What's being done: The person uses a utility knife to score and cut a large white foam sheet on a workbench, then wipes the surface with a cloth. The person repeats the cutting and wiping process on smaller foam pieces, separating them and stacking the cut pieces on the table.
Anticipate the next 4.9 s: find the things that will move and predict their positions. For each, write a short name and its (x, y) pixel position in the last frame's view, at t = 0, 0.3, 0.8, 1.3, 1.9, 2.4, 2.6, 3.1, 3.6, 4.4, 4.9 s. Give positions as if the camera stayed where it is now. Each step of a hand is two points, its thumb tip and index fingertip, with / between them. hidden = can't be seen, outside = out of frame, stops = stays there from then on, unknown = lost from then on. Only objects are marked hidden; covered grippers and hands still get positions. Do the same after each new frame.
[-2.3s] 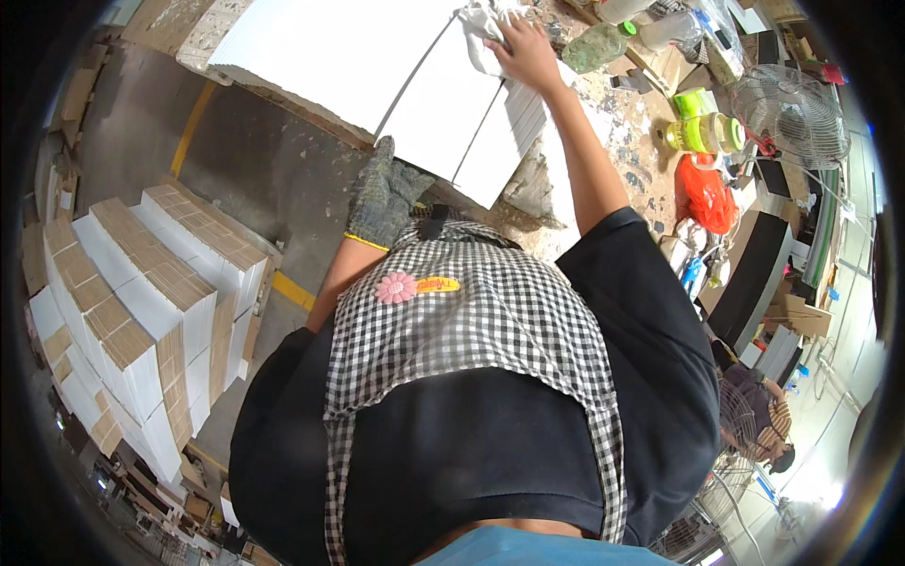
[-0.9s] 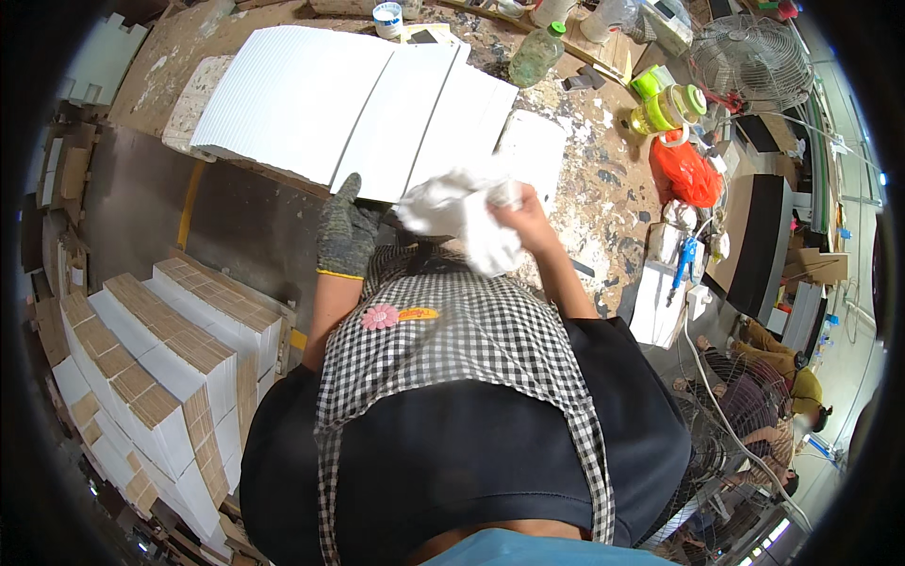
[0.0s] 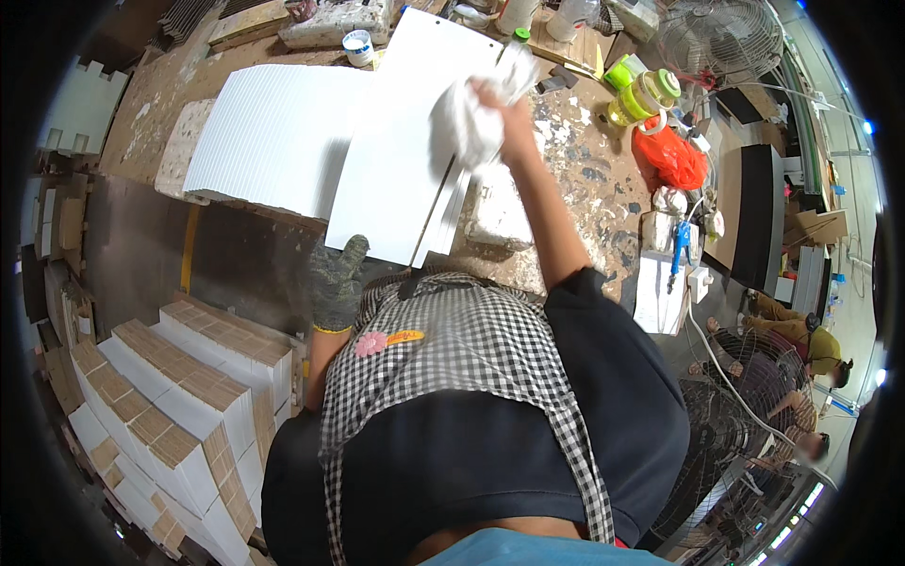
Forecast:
white cloth: (477, 116) (600, 33) (438, 141) (459, 49) (451, 175) (402, 164) (499, 63) (488, 247) (620, 232) (486, 147) (591, 119)
white board with holes: (410, 141) (351, 125) (391, 160) (400, 172) (395, 179) (396, 162) (411, 152) (520, 141) (609, 182) (609, 193) (609, 193)
left hand: (358, 240)/(352, 224) (317, 220)/(303, 204) (404, 247)/(415, 218) (394, 257)/(381, 232) (363, 228)/(378, 227) (378, 239)/(361, 228) (380, 235)/(364, 222) (417, 213)/(411, 188) (488, 266)/(492, 247) (463, 262)/(455, 244) (437, 271)/(441, 250)
right hand: (474, 85)/(468, 83) (613, 24)/(603, 16) (433, 144)/(428, 122) (451, 45)/(458, 42) (461, 158)/(455, 157) (396, 149)/(390, 116) (510, 45)/(509, 54) (480, 205)/(483, 201) (608, 207)/(603, 206) (476, 121)/(479, 116) (601, 91)/(586, 82)

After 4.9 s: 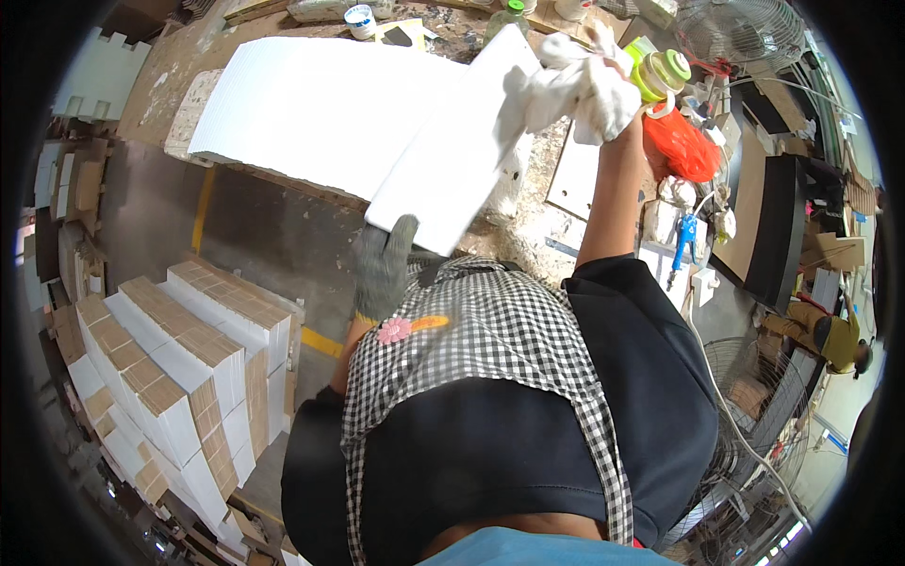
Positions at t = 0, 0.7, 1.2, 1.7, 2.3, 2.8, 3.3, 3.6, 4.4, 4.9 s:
white cloth: (583, 91) (548, 80) (470, 233) (554, 89) (536, 79) (586, 83) (504, 95) (538, 71) (467, 238) (489, 145)
white board with holes: (455, 141) (499, 154) (503, 152) (498, 146) (500, 153) (496, 148) (490, 163) (491, 167) (494, 157) (503, 149)
left hand: (406, 235)/(409, 213) (459, 200)/(464, 196) (420, 177)/(465, 185) (456, 192)/(462, 189) (463, 207)/(453, 180) (501, 233)/(526, 213) (499, 249)/(521, 229) (452, 242)/(458, 233) (451, 204)/(455, 196) (459, 219)/(458, 189)
right hand: (591, 60)/(579, 53) (546, 65)/(552, 63) (497, 243)/(483, 235) (560, 96)/(567, 83) (527, 82)/(534, 63) (623, 71)/(610, 66) (504, 99)/(510, 83) (535, 65)/(543, 63) (482, 248)/(465, 222) (484, 151)/(482, 127)

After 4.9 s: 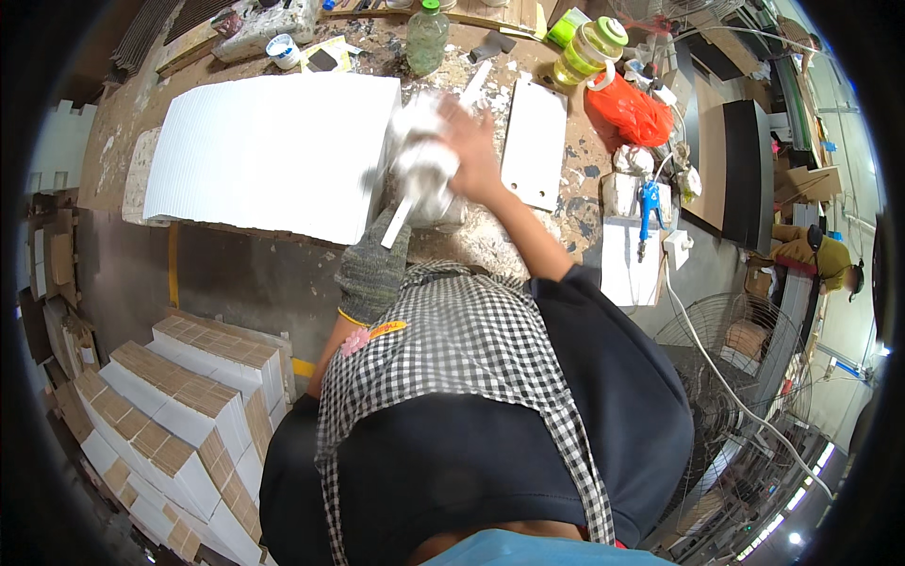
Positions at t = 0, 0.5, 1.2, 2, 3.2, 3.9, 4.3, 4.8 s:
white cloth: (423, 156) (508, 158) (565, 194) (426, 110) (417, 184) (404, 161) (569, 200) (588, 221)
white board with holes: (436, 158) (413, 128) (533, 149) (533, 141) stops
white board with holes: hidden hidden (386, 163) (379, 157) (445, 158) (440, 163) (437, 164) (432, 165)
left hand: (406, 238)/(398, 209) (353, 189)/(364, 181) (417, 231)/(426, 214) (367, 264)/(368, 246) (400, 235)/(390, 213) (405, 239)/(390, 222) (407, 242)/(389, 226) (398, 233)/(397, 222)
right hand: (419, 163)/(412, 139) (528, 134)/(508, 142) (558, 186)/(555, 184) (418, 98)/(423, 91) (428, 192)/(414, 143) (428, 183)/(419, 135) (557, 218)/(561, 204) (531, 241)/(535, 231)

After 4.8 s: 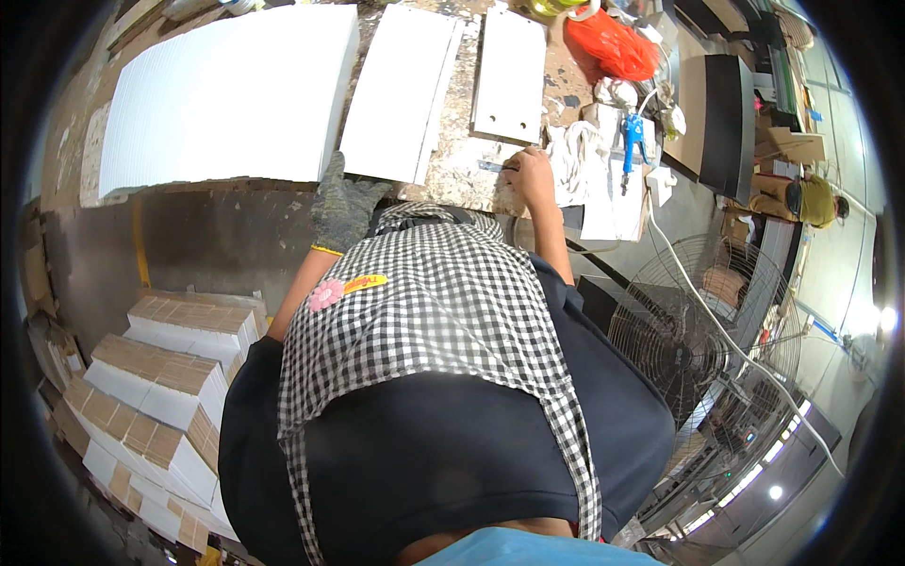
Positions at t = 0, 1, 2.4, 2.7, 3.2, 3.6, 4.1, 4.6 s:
dark knife blade: (498, 166) (402, 29) (398, 48) (395, 58) (394, 56) (392, 64) (394, 53) (393, 56)
left hand: (364, 168)/(363, 158) (381, 187)/(369, 178) (371, 166)/(376, 162) (381, 182)/(373, 164) (379, 180)/(373, 164) (376, 172)/(375, 160) stops
right hand: (507, 172)/(512, 162) (399, 33)/(401, 18) (397, 50)/(395, 35) (397, 62)/(396, 46) (394, 61)/(395, 43) (393, 66)/(392, 48) (393, 61)/(395, 42) (393, 60)/(394, 41)

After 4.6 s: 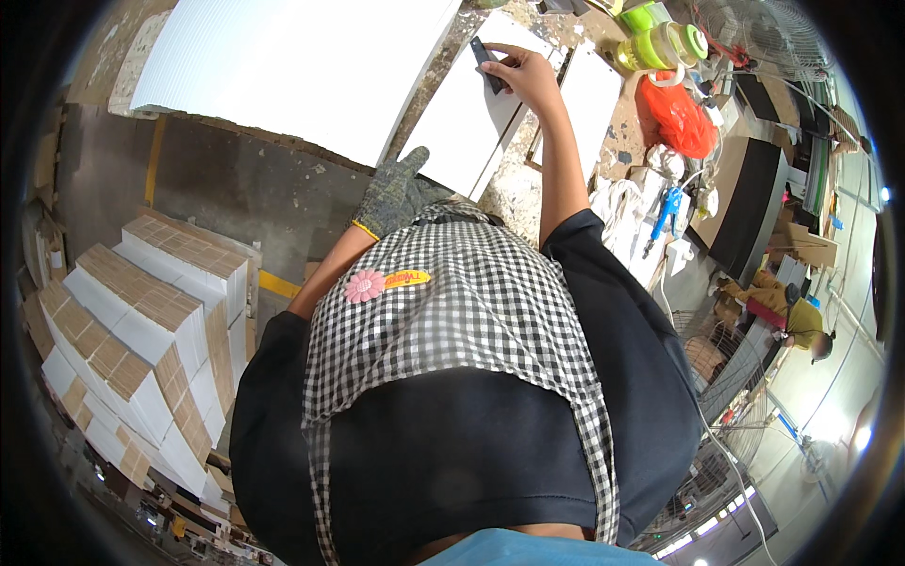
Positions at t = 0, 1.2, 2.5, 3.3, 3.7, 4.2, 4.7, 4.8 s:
white cloth: (614, 205) (614, 205) (437, 128) (489, 85) (486, 194) (468, 83) (481, 115) (453, 118)
white board with holes: (470, 109) (468, 109) (479, 94) (473, 83) (472, 80) (485, 79) (486, 102) (485, 104)
dark knife blade: (486, 65) (474, 85) hidden (535, 210) stops
left hand: (427, 168)/(428, 154) (426, 171)/(428, 158) (434, 177)/(431, 153) (431, 153)/(440, 157) (431, 149)/(430, 140) (439, 160)/(435, 130) (466, 201)/(478, 185) (468, 201)/(477, 188)
right hand: (480, 66)/(485, 47) (475, 87)/(480, 68) (453, 118)/(437, 97) (497, 99)/(500, 68) (509, 191)/(498, 169) (485, 103)/(470, 76) (489, 108)/(495, 81) (462, 125)/(455, 98)

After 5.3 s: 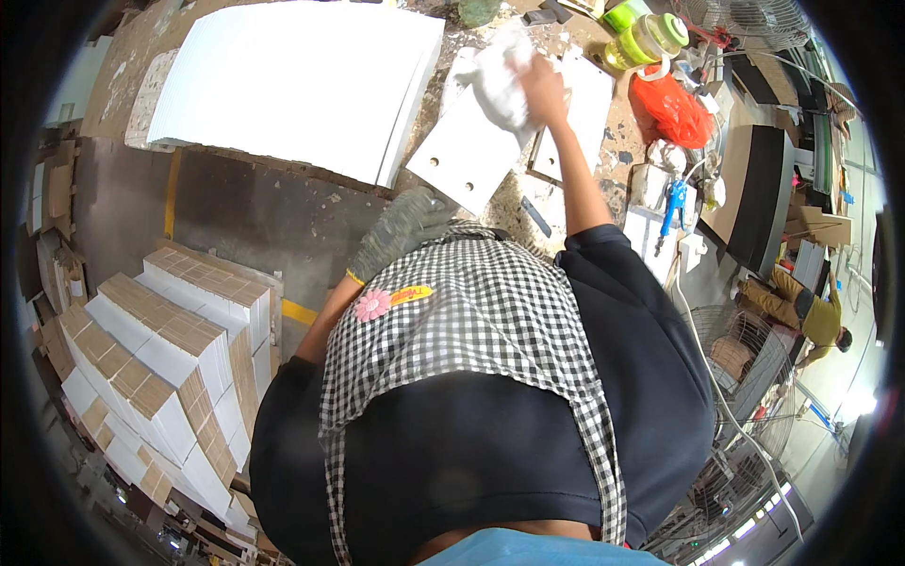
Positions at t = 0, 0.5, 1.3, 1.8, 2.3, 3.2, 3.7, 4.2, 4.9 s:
white cloth: (498, 79) (484, 196) (602, 72) (603, 205) (596, 146) (453, 52) (470, 75) (433, 145) (421, 128)
white board with holes: (481, 130) (493, 123) (490, 116) (564, 111) (553, 112) (576, 116) stops
white board with holes: hidden hidden hidden hidden (396, 102) (391, 108) (406, 137) (464, 102) (471, 104)
left hand: (434, 219)/(435, 201) (431, 188)/(448, 169) (444, 181)/(437, 157) (528, 142)/(533, 144) (540, 95)/(516, 64) (396, 210)/(385, 202) (387, 201)/(370, 188) (424, 163)/(424, 149) (400, 153)/(418, 146)
right hand: (504, 64)/(521, 41) (507, 165)/(492, 166) (612, 63)/(603, 67) (606, 188)/(604, 172) (607, 124)/(600, 127) (435, 27)/(445, 20) (462, 53)/(469, 35) (449, 131)/(440, 113) (422, 144)/(421, 104)

